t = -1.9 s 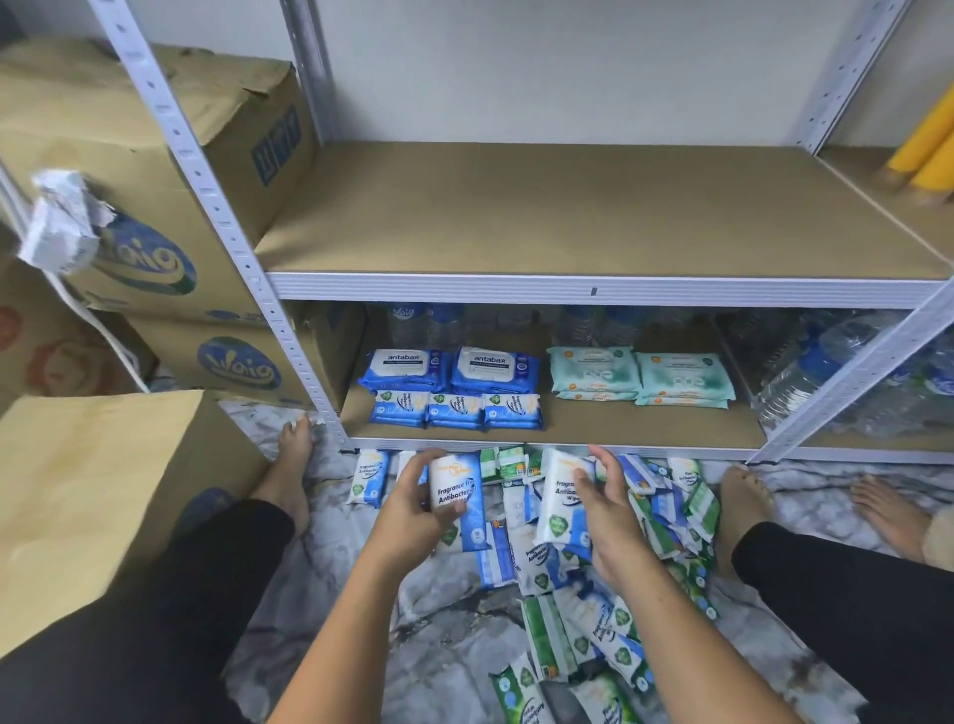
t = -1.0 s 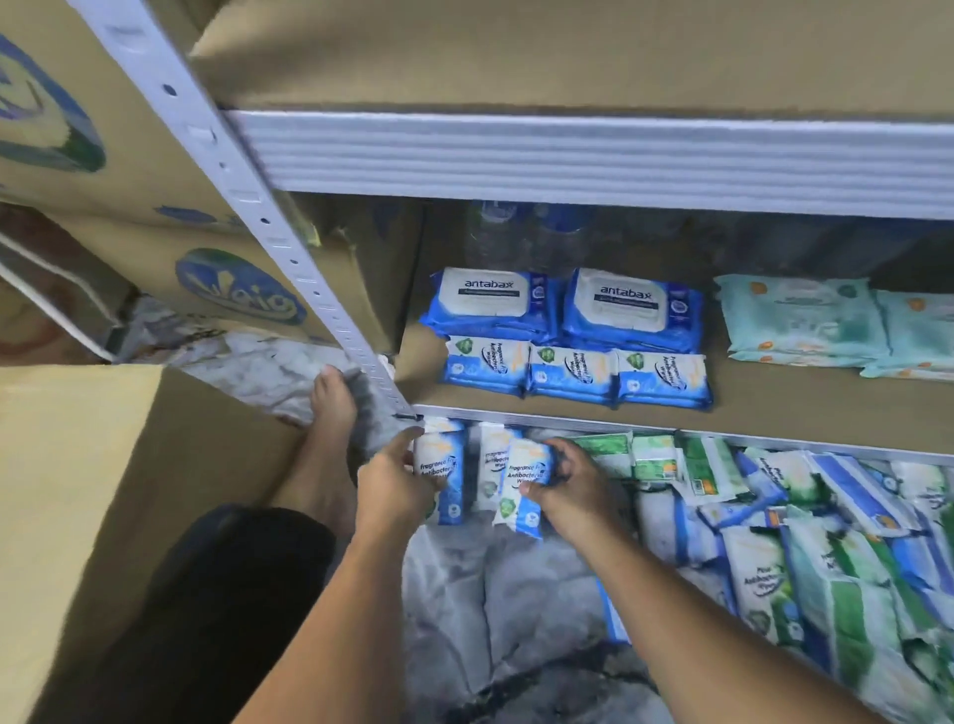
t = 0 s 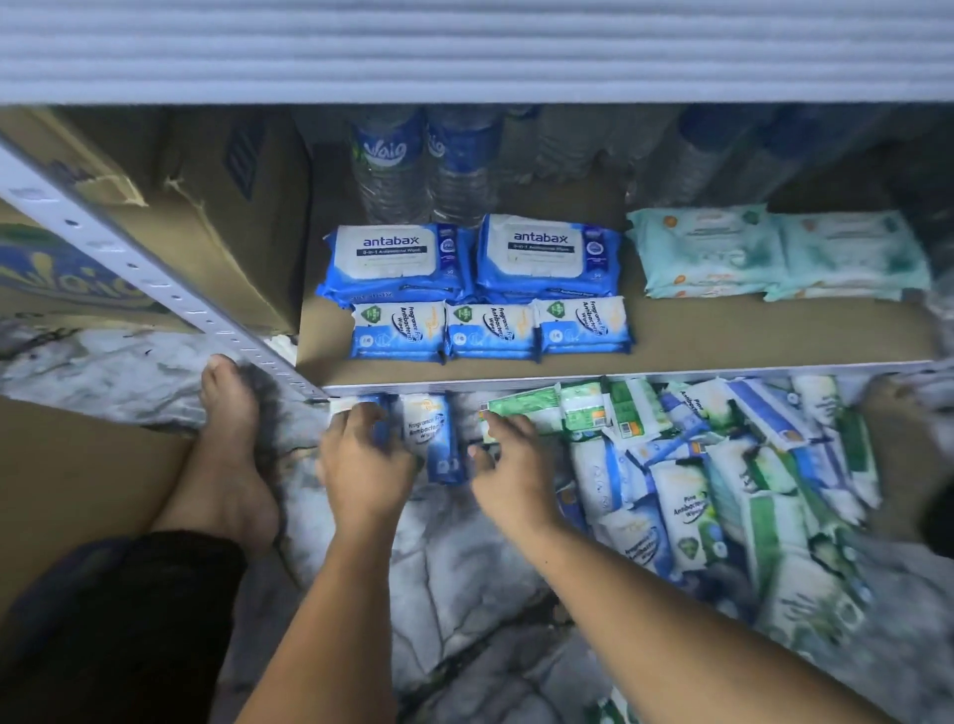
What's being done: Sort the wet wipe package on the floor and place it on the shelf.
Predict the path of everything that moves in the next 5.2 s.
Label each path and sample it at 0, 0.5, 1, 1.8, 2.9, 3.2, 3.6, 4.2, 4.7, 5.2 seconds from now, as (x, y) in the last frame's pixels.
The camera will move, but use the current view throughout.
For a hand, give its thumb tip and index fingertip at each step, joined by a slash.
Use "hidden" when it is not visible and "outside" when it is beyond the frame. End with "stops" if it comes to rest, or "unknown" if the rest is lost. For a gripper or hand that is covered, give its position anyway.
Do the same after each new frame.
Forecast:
blue and white wipe pack: (365, 424) (357, 442) stops
blue and white wipe pack: (564, 539) (564, 539) (564, 539) (547, 544) (578, 647) (484, 637) (360, 584) (361, 540) (362, 525) (353, 545)
blue and white wipe pack: hidden (633, 547) (633, 547) (671, 556) (818, 677) (704, 665) (494, 594) (441, 537) stops
left hand: (390, 445)/(387, 425) (519, 596)/(523, 598) (547, 557)/(549, 555) (565, 547)/(554, 538) outside/(596, 600) (512, 721)/(487, 610) (339, 604)/(347, 551) (332, 561)/(339, 503) (378, 544)/(357, 511) (623, 519)/(611, 482)
right hand: (481, 451)/(487, 417) (696, 561)/(691, 516) (651, 570)/(679, 521) (664, 553)/(682, 535) (803, 668)/(826, 575) (705, 652)/(716, 575) (510, 601)/(512, 533) (459, 544)/(454, 491) (527, 557)/(521, 504) (809, 568)/(790, 535)

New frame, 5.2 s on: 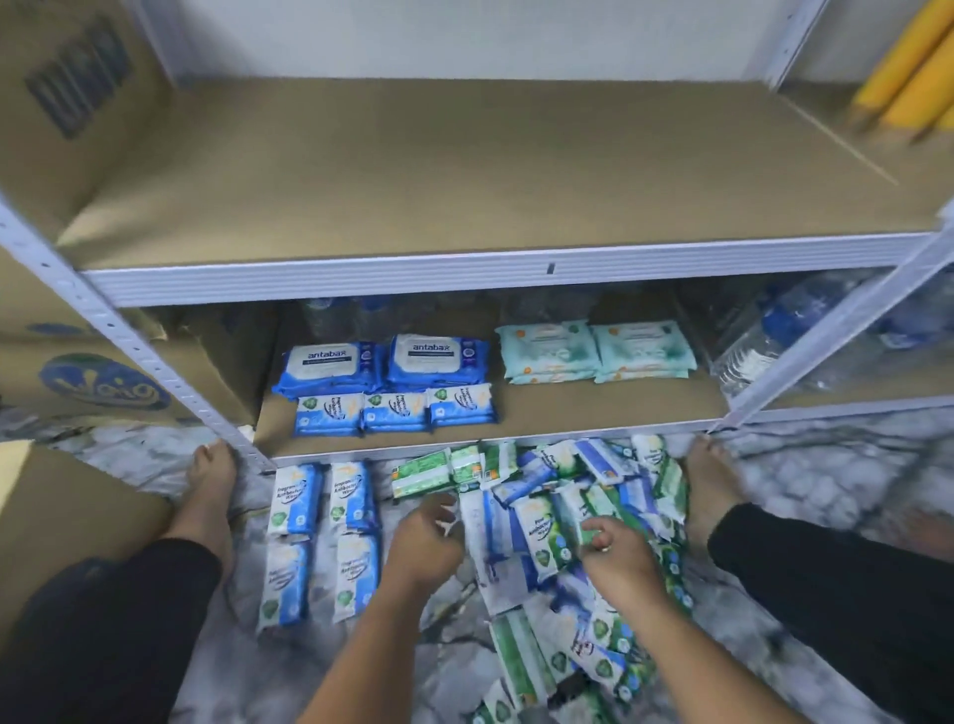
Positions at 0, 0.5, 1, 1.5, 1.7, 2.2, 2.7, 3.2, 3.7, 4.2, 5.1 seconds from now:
blue and white wipe pack: (496, 524) (496, 524) (504, 541) (459, 543) (456, 539) (461, 512) (467, 523) (407, 571) (299, 571) (288, 580) (303, 554)
blue and white wipe pack: (604, 460) (604, 460) (596, 458) (584, 496) (572, 502) (568, 509) (572, 518) (517, 556) (406, 569) (356, 577) (347, 573)
left hand: (459, 522)/(457, 501) (491, 494)/(484, 499) (513, 512)/(495, 514) (462, 546)/(452, 544) (463, 529)/(462, 534) (481, 538)/(453, 453) (507, 546)/(472, 458) (415, 604)/(394, 523) (288, 596)/(295, 522) (267, 588)/(277, 536) (304, 557)/(290, 523)
right hand: (588, 552)/(578, 530) (594, 494)/(604, 470) (587, 473)/(614, 469) (598, 499)/(597, 503) (597, 502)/(588, 512) (587, 523)/(590, 502) (574, 514)/(589, 455) (519, 545)/(531, 506) (411, 561)/(416, 521) (368, 565)/(369, 538) (427, 537)/(425, 519)

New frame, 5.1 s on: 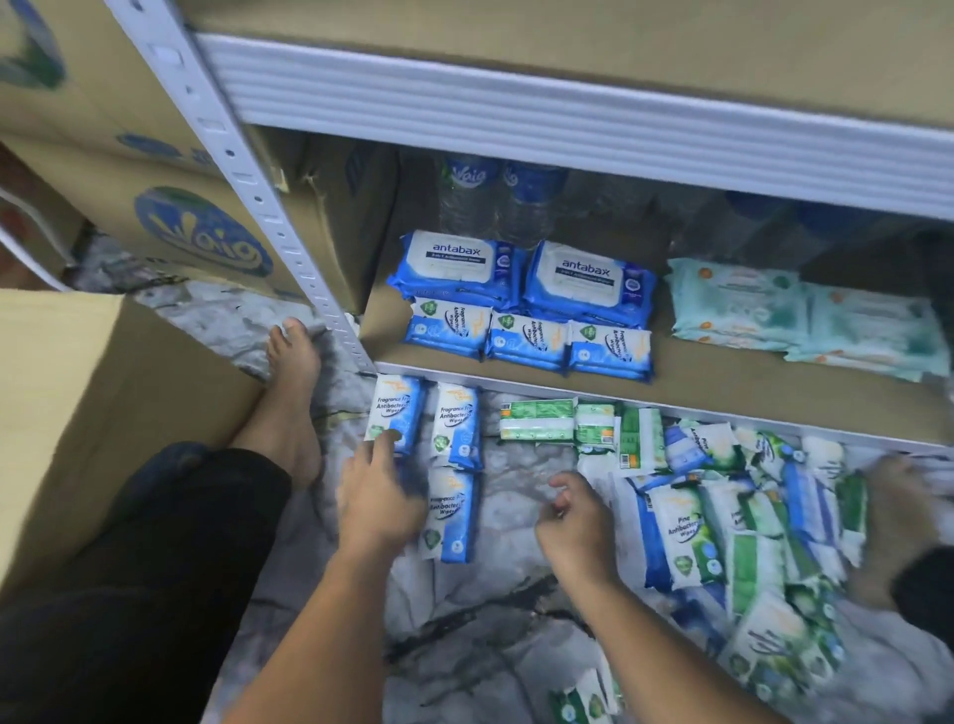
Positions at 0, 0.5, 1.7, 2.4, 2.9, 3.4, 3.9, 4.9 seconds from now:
blue and white wipe pack: (400, 481) (366, 493) stops
green and white wipe pack: (641, 439) (641, 439) (663, 471) (735, 545) (785, 533) (773, 566) (828, 497) (722, 382)
green and white wipe pack: (687, 534) hidden (810, 503) (883, 599) outside (929, 602) outside (809, 398)
left hand: (409, 495)/(394, 448) (537, 459)/(535, 407) (706, 501)/(686, 511) (756, 622)/(744, 553) (855, 546)/(829, 513) (850, 531)/(776, 461) (858, 533)/(866, 477) (711, 380)/(696, 359)
right hand: (548, 505)/(547, 483) (628, 474)/(673, 441) (887, 502)/(862, 527) outside outside outside outside (848, 395)/(865, 389)

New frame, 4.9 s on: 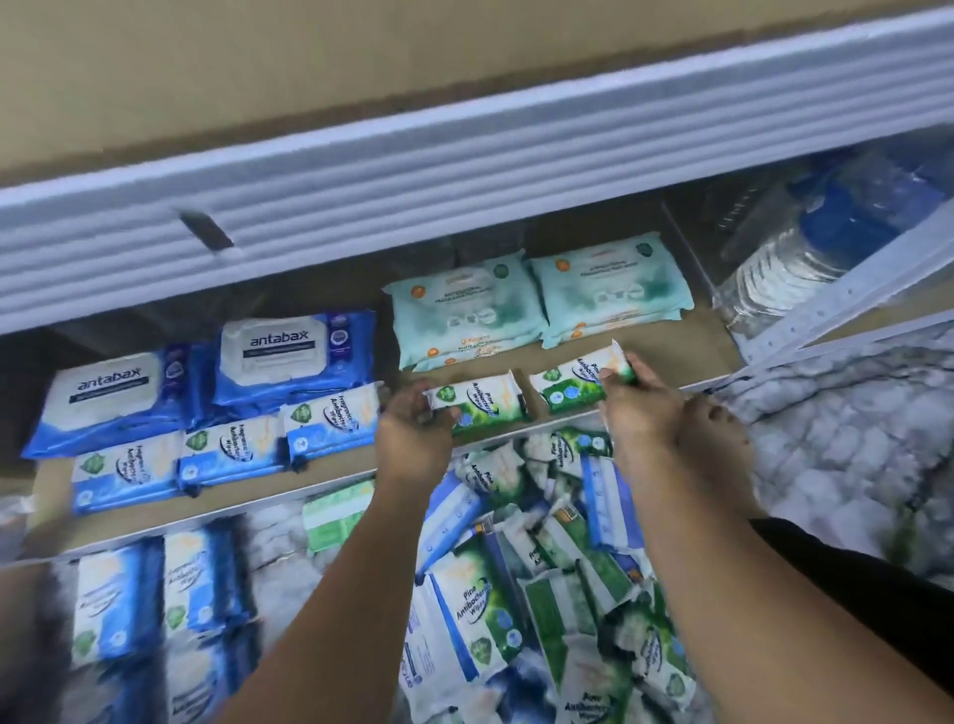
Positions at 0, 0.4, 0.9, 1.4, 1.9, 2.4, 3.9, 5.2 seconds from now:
green and white wipe pack: (477, 403) (476, 390) (479, 386) (475, 391) (475, 391) (475, 391) (475, 391) (481, 378)
green and white wipe pack: (477, 609) (477, 609) (477, 609) (477, 609) (477, 609) (469, 602) (517, 528) (567, 362)
green and white wipe pack: (593, 688) (593, 688) (593, 688) (593, 688) (593, 688) (585, 698) (703, 492) (656, 341)
left hand: (454, 411)/(436, 391) (455, 402)/(446, 369) (450, 395)/(437, 365) (436, 437)/(420, 419) (466, 688)/(456, 688) (493, 636)/(470, 641) (495, 549)/(470, 512) (506, 394)/(502, 383)
right hand: (602, 369)/(623, 352) (603, 373)/(610, 362) (600, 361)/(608, 360) (581, 409)/(596, 382) (616, 648)/(624, 587) (566, 709)/(593, 636) (769, 512)/(785, 447) (661, 362)/(698, 322)

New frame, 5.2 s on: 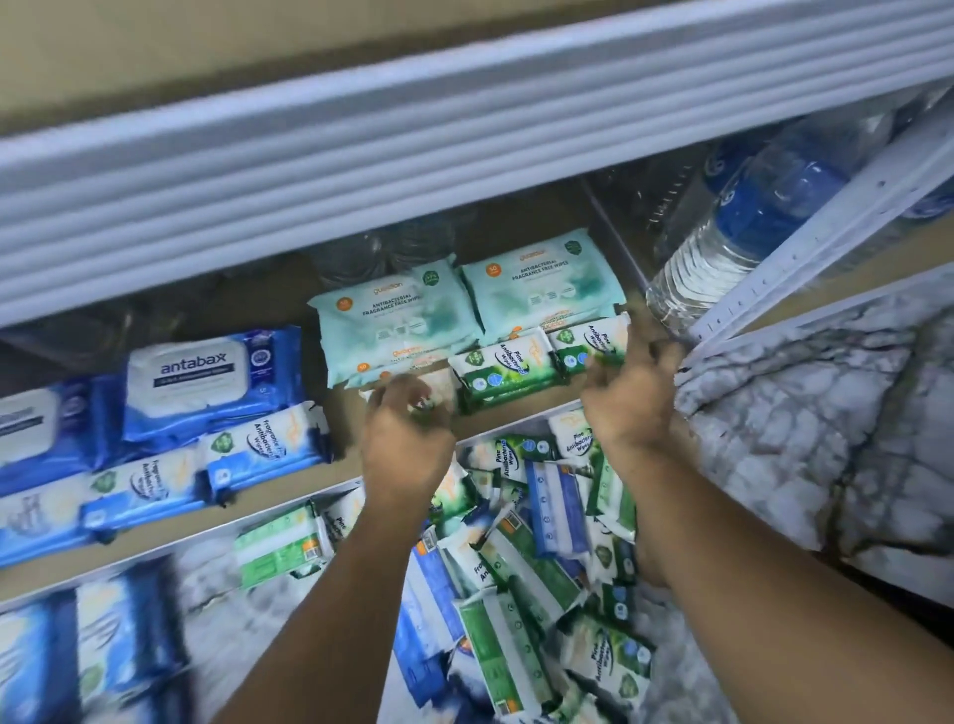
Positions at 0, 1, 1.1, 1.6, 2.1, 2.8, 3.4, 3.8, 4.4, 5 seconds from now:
green and white wipe pack: (504, 651) (504, 651) (504, 651) (498, 647) outside outside outside outside outside (435, 527)
green and white wipe pack: (605, 657) (605, 657) (605, 657) (590, 644) (596, 704) outside outside (573, 698) (559, 659) (561, 488)
left hand: (442, 406)/(436, 395) (510, 704)/(471, 655) (519, 681)/(467, 651) (540, 692)/(500, 677) outside outside outside outside outside (392, 534)/(382, 503)
right hand: (595, 363)/(628, 321) (610, 698)/(627, 633) (606, 680)/(617, 609) (602, 678)/(612, 652) (603, 715)/(612, 652) outside/(629, 699) outside/(623, 701) (587, 723)/(650, 647) (574, 705)/(634, 637) (571, 510)/(615, 480)

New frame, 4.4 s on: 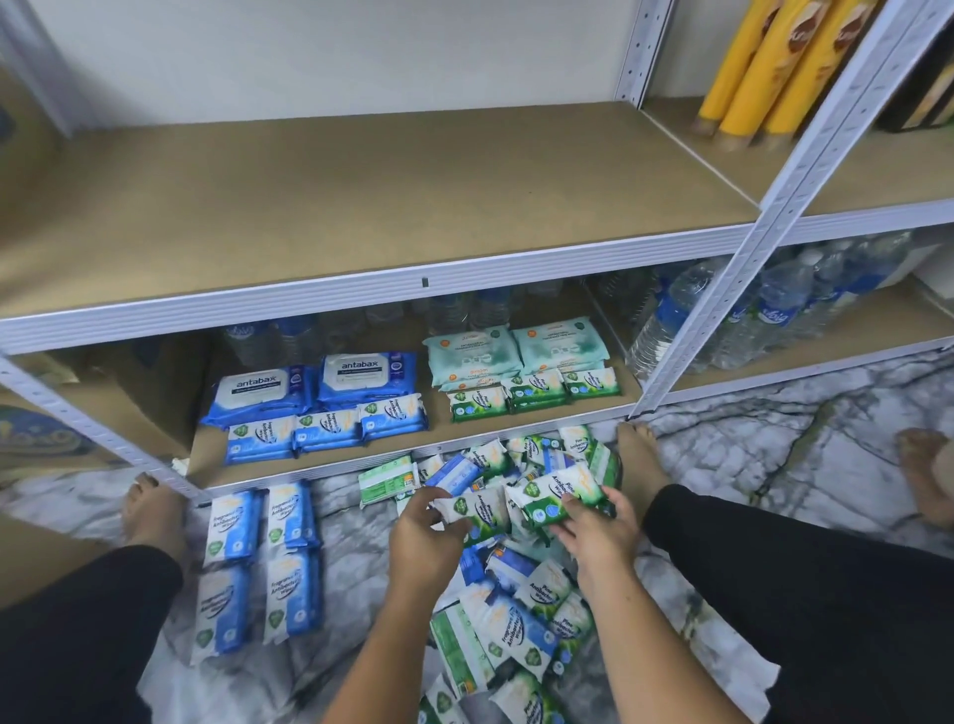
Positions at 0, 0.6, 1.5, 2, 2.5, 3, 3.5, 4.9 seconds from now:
green and white wipe pack: (473, 514) (494, 447) (478, 391) stops
green and white wipe pack: (556, 496) (563, 437) (588, 376) stops
blue and white wipe pack: (453, 476) (453, 476) (453, 476) (453, 476) (451, 469) (408, 494) (375, 550) (309, 507)
blue and white wipe pack: (560, 472) (560, 472) (560, 472) (560, 472) (550, 456) (490, 494) (470, 535) (360, 509)
left hand: (470, 515)/(455, 498) (476, 437)/(471, 423) (461, 388)/(452, 377) (456, 486)/(444, 465) (458, 480)/(440, 468) (408, 500)/(398, 480) (380, 585)/(371, 533) (301, 515)/(302, 475)
right hand: (562, 501)/(593, 484) (567, 439)/(592, 433) (596, 372)/(617, 364) (537, 465)/(562, 462) (546, 456)/(550, 462) (485, 490)/(483, 481) (463, 534)/(477, 492) (368, 507)/(349, 475)

